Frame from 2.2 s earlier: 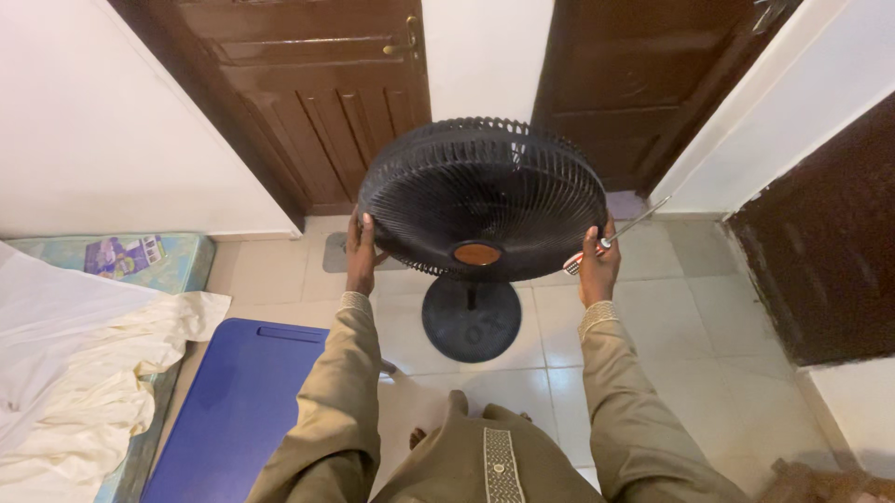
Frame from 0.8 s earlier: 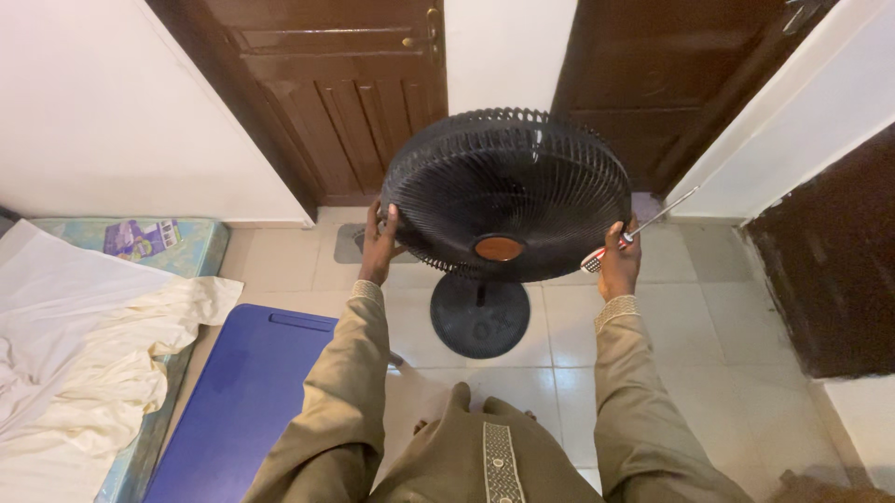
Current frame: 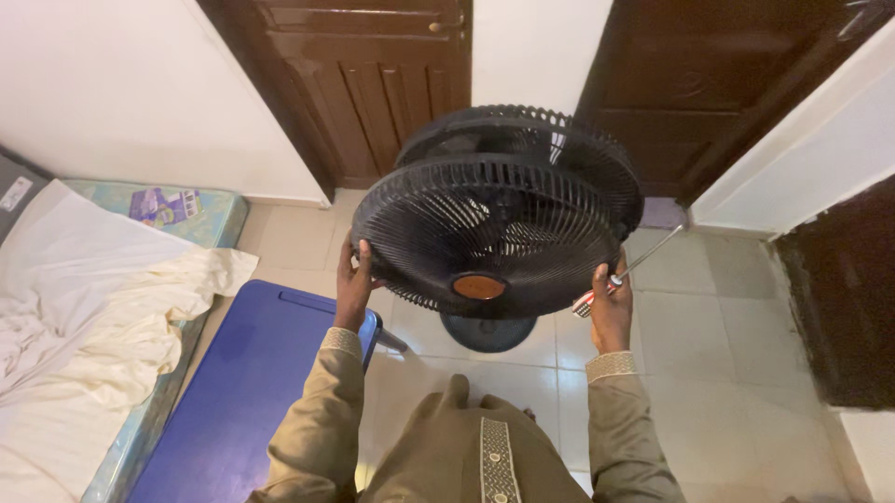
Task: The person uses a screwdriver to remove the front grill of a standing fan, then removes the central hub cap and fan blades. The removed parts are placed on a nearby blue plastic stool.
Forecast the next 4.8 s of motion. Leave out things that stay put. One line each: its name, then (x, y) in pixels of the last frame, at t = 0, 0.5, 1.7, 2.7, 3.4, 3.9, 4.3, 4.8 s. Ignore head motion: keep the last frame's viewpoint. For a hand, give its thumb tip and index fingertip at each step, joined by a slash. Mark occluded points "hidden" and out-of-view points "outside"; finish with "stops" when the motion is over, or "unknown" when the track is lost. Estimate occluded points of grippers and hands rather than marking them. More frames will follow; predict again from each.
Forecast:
black front fan grill with orange badge: (485, 243) (349, 284) (243, 413) (249, 406) (238, 420) stops
screwdriver with red and white handle: (611, 284) (482, 266) (286, 328) (278, 384) (386, 299) (518, 283) (539, 269) (527, 315)
dark translucent fan blades: hidden (503, 211) (503, 211) (503, 211) (503, 211) (503, 211) (501, 222) (522, 224)
left hand: (366, 244)/(353, 228) (211, 333)/(209, 323) (183, 488)/outside (244, 442)/(194, 468) (361, 312)/(349, 291) (470, 283)/(456, 250) (473, 243)/(446, 217) (557, 261)/(535, 207)
right hand: (601, 265)/(614, 241) (459, 276)/(482, 249) (290, 342)/(288, 321) (283, 391)/(274, 372) (368, 309)/(376, 289) (501, 285)/(525, 259) (537, 274)/(566, 244) (517, 321)/(524, 301)

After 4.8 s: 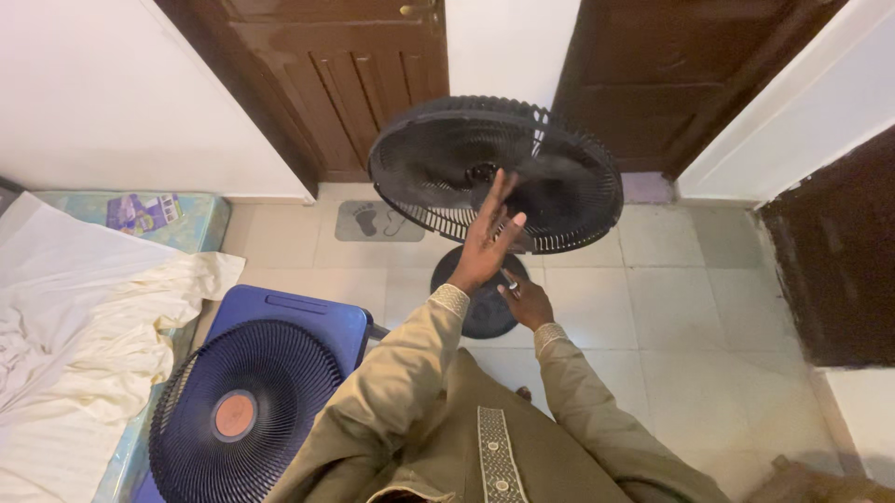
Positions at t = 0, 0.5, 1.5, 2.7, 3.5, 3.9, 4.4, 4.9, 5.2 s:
screwdriver with red and white handle: (509, 282) (522, 280) (445, 261) (473, 238) (467, 235) (471, 232) (399, 249) (307, 346) (273, 382)
left hand: (524, 221)/(500, 170) (525, 223)/(516, 189) (424, 241)/(433, 230) (473, 218)/(479, 202) (460, 213)/(467, 202) (468, 213)/(475, 196) (410, 254)/(400, 237) (314, 345)/(317, 342) (281, 377)/(281, 378)
right hand: (500, 289)/(505, 269) (511, 288)/(514, 275) (487, 233)/(493, 193) (489, 242)/(498, 230) (499, 232)/(521, 206) (488, 250)/(486, 243) (425, 269)/(421, 264) (333, 356)/(324, 347) (299, 387)/(293, 380)

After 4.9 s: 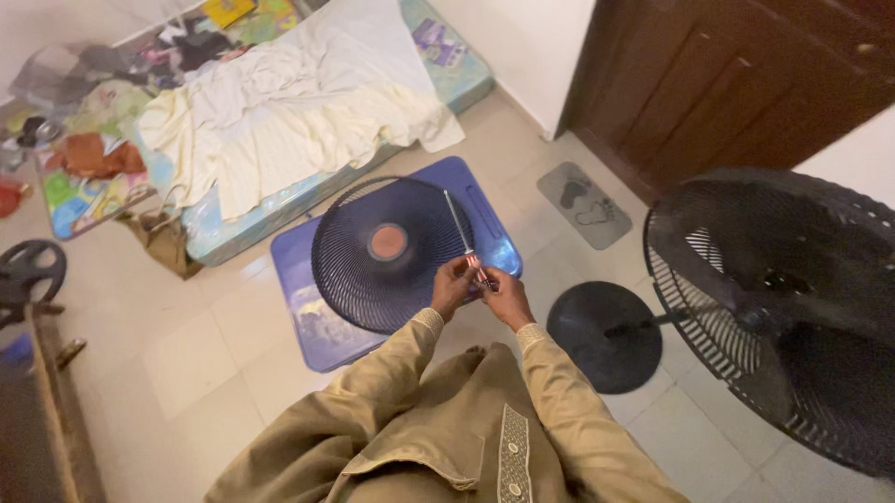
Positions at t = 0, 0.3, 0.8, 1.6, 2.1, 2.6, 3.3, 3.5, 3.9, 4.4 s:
screwdriver with red and white handle: (471, 258) (426, 255) (399, 248) (401, 248) (402, 245) (385, 249) stops
dark translucent fan blades: (766, 313) (766, 313) (766, 313) (766, 313) (766, 313) (766, 313) (712, 264) (751, 298) (791, 326) (791, 326)
left hand: (477, 264)/(478, 262) (434, 258)/(432, 258) (409, 257)/(407, 257) (414, 259)/(401, 260) (413, 251)/(392, 251) (518, 227)/(489, 196) (620, 216)/(592, 208) (650, 221)/(625, 208) (711, 251)/(688, 206) (695, 194)/(691, 159)
right hand: (479, 284)/(478, 271) (435, 276)/(436, 267) (408, 264)/(406, 261) (407, 271)/(407, 259) (415, 265)/(413, 252) (509, 241)/(515, 229) (785, 337)/(851, 324) (816, 379)/outside (778, 424)/(841, 457) (797, 442)/(856, 481)

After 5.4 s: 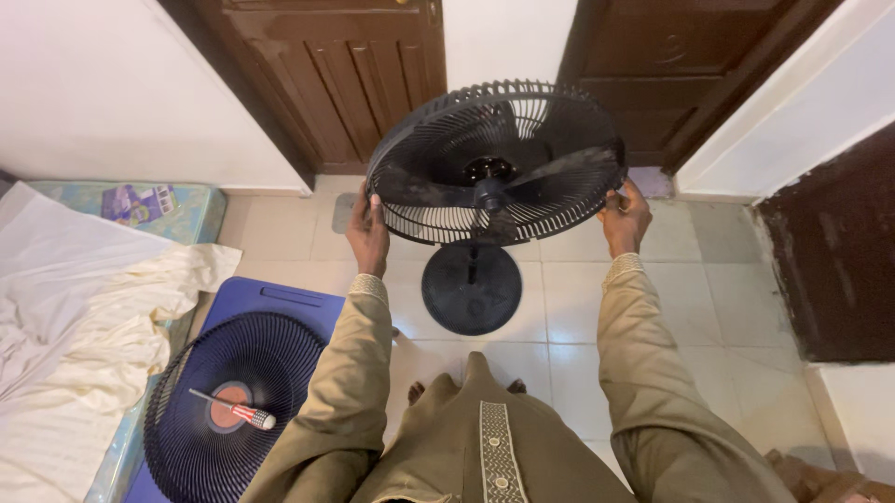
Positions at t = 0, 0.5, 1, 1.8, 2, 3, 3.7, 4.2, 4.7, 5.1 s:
left hand: (375, 197)/(365, 181) (374, 188)/(361, 168) (376, 191)/(346, 174) (429, 202)/(381, 172) (420, 207)/(375, 184) (420, 201)/(377, 173) (442, 227)/(402, 199) (443, 216)/(442, 206) (444, 185)/(430, 187) (443, 182)/(436, 196)
right hand: (609, 191)/(620, 175) (612, 220)/(620, 206) (600, 223)/(627, 206) (559, 208)/(611, 188) (550, 196)/(601, 168) (547, 198)/(599, 170) (517, 227)/(546, 199) (494, 207)/(472, 216) (491, 198)/(473, 208) (478, 201)/(483, 209)

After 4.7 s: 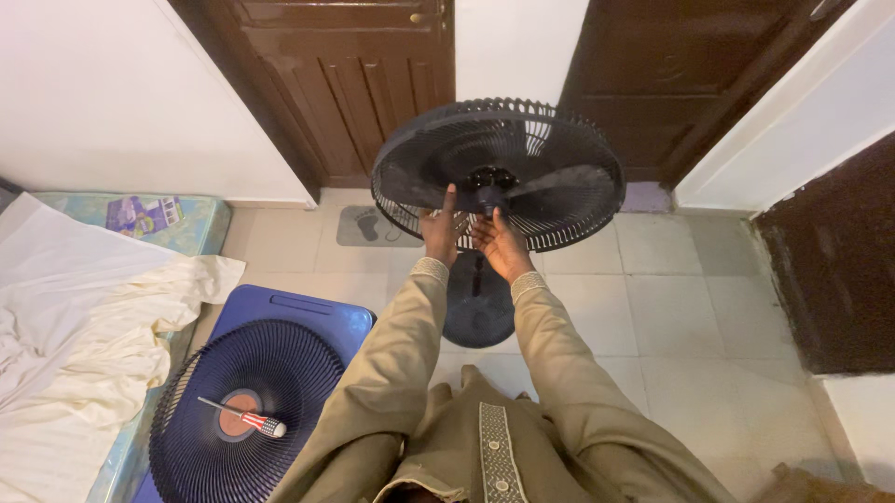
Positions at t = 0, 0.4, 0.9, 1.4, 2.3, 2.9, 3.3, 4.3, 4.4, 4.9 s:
left hand: (452, 194)/(437, 196) (451, 191)/(443, 205) (454, 191)/(457, 210) (452, 194)/(449, 209) (470, 226)/(475, 228) (487, 225)/(483, 213) (505, 232)/(501, 216) (492, 227)/(484, 211) (494, 227)/(485, 208) (468, 227)/(484, 220)
right hand: (497, 207)/(479, 217) (484, 210)/(489, 218) (509, 204)/(482, 220) (493, 212)/(498, 222) (489, 218)/(502, 220) (500, 221)/(504, 217) (500, 230)/(491, 229) (496, 234)/(504, 221) (499, 232)/(504, 218) (500, 228)/(502, 209)

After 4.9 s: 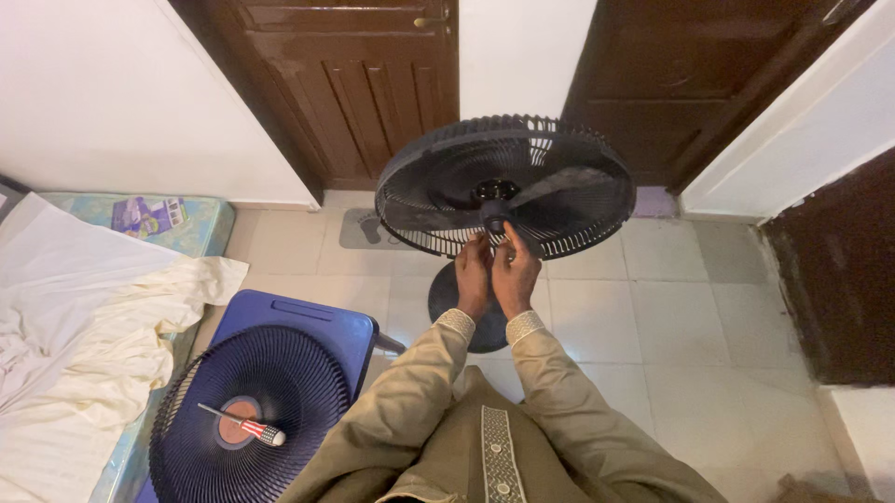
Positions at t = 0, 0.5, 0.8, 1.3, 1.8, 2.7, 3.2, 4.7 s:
right hand: (504, 242)/(505, 222) (505, 249)/(510, 234) (506, 253)/(512, 234) (506, 253)/(515, 239) (507, 252)/(517, 232) (504, 247)/(511, 231) stops

